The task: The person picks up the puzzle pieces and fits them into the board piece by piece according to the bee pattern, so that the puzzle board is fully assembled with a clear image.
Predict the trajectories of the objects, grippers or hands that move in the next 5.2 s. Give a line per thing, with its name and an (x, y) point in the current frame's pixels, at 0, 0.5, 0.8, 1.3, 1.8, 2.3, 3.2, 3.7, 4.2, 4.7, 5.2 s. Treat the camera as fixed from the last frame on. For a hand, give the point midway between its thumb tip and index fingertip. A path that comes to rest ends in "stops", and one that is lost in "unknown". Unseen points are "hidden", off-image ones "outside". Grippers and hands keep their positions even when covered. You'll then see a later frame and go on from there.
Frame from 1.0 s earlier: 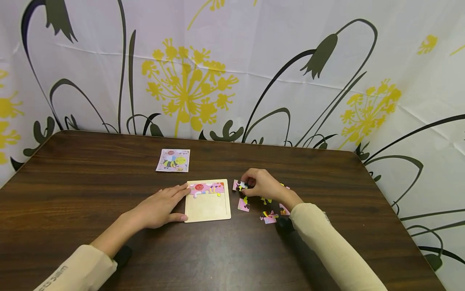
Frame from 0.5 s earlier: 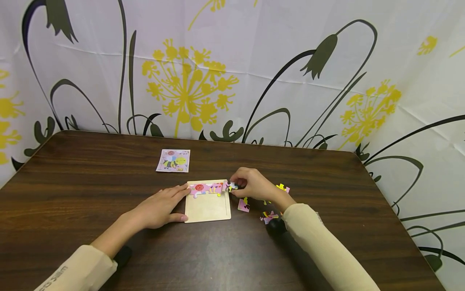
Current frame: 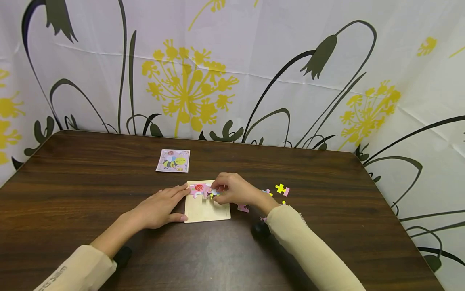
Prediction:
pink puzzle piece with white bee wing: (209, 194) (197, 200) stops
right hand: (205, 194) (193, 199) (190, 199) (190, 200) (190, 200) (191, 200) (208, 190) (237, 185) (258, 191) (259, 198) (259, 199)

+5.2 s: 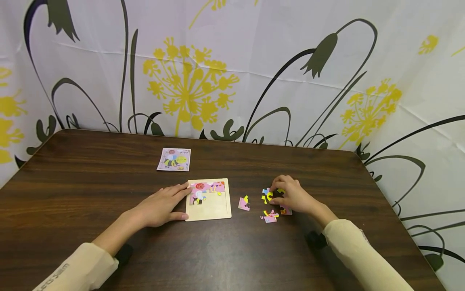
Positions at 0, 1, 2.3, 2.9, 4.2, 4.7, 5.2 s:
blue and yellow puzzle piece with bee body: (267, 196) (267, 195) (258, 189) (233, 191) (208, 199) stops
right hand: (260, 198) (260, 197) (252, 190) (227, 191) (204, 198) stops

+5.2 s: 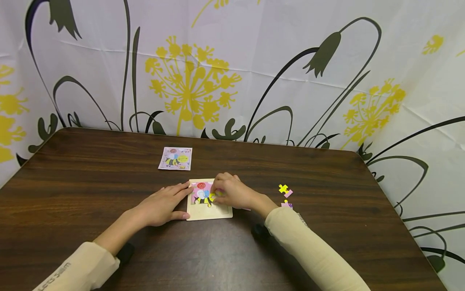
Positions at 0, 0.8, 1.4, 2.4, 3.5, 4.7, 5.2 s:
right hand: (204, 198) (202, 198) (205, 195) (263, 182) (278, 194) (279, 191) (277, 189)

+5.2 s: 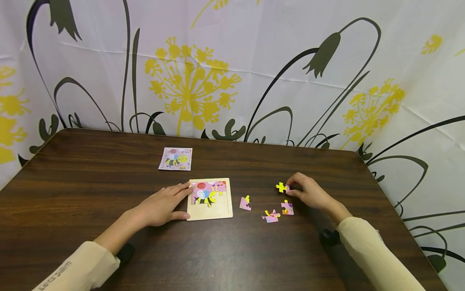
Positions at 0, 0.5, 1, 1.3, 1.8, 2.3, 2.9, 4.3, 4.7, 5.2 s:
yellow and pink puzzle piece with bee face: (283, 188) (268, 183) (239, 188) (227, 193) (218, 196) stops
right hand: (277, 189) (263, 184) (234, 188) (224, 193) (216, 197) (215, 198) (213, 197) (241, 202) stops

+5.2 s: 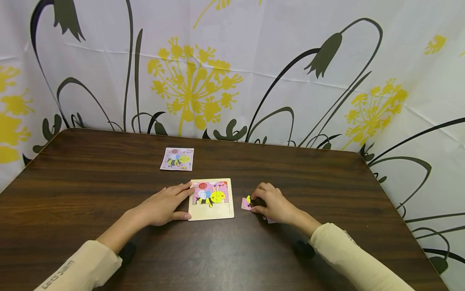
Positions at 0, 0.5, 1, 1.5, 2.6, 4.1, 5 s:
pink corner puzzle piece with bee tail: (247, 204) (248, 204) (246, 200) (226, 203) (199, 208) stops
right hand: (242, 205) (243, 206) (241, 202) (222, 203) (196, 209) (191, 209) (191, 210)

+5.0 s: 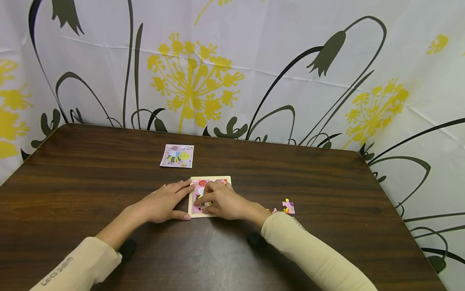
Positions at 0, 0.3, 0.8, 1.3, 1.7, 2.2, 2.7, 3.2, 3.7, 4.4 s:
pink edge puzzle piece with yellow stripe: (273, 211) (273, 211) (273, 211) (273, 211) (273, 211) (273, 215) (273, 215) (273, 214) (271, 210) (262, 206)
right hand: (191, 208) (191, 208) (199, 201) (227, 196) (251, 199) (264, 212) (264, 214) (265, 213) (264, 209) (256, 206)

